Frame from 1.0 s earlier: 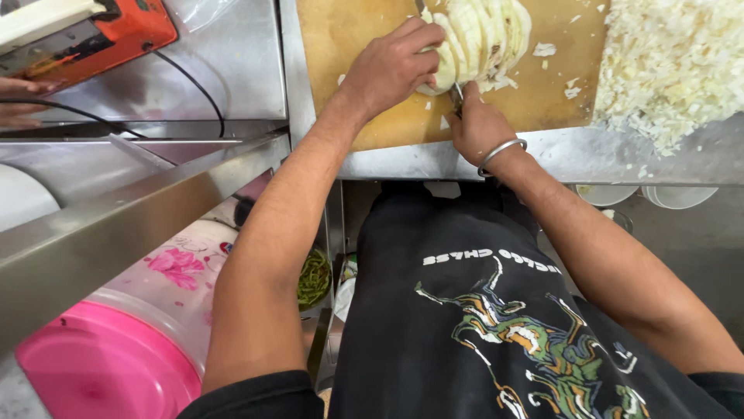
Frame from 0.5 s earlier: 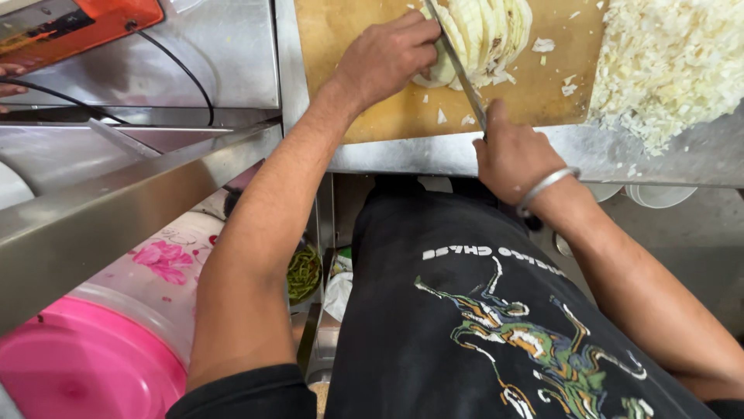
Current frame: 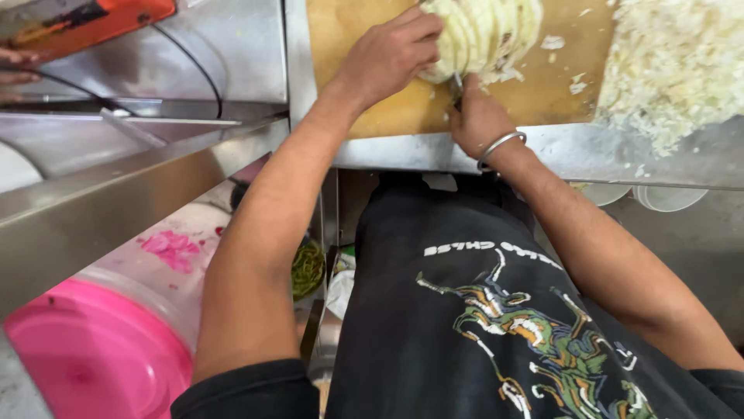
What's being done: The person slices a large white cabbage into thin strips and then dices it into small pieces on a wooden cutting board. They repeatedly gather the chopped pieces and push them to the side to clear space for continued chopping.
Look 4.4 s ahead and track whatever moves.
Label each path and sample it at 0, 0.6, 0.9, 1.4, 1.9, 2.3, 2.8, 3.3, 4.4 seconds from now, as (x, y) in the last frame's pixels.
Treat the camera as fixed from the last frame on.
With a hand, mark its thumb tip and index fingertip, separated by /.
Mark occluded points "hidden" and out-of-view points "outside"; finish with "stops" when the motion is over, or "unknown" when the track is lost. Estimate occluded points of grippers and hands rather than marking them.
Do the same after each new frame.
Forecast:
large kitchen knife: (456, 79) (465, 62) (457, 67) (449, 82) (453, 68) (444, 75) (448, 54) (506, 109) (518, 214)
sliced white cabbage: (479, 35) (487, 34) (486, 34) (480, 35) (479, 39) (478, 35) (484, 25) (478, 41) (467, 159)
left hand: (434, 65)/(428, 60) (419, 66)/(416, 66) (420, 64)/(419, 62) (419, 67)/(419, 63) (412, 75)/(415, 69) (408, 70)/(407, 69) (415, 75)/(413, 66) (462, 60)/(446, 17) (478, 190)/(445, 164)
right hand: (456, 114)/(472, 94) (478, 127)/(497, 99) (475, 140)/(491, 112) (457, 120)/(468, 96) (469, 135)/(486, 112) (464, 132)/(474, 110) (466, 124)/(482, 103) (516, 181)/(536, 165) (522, 251)/(532, 239)

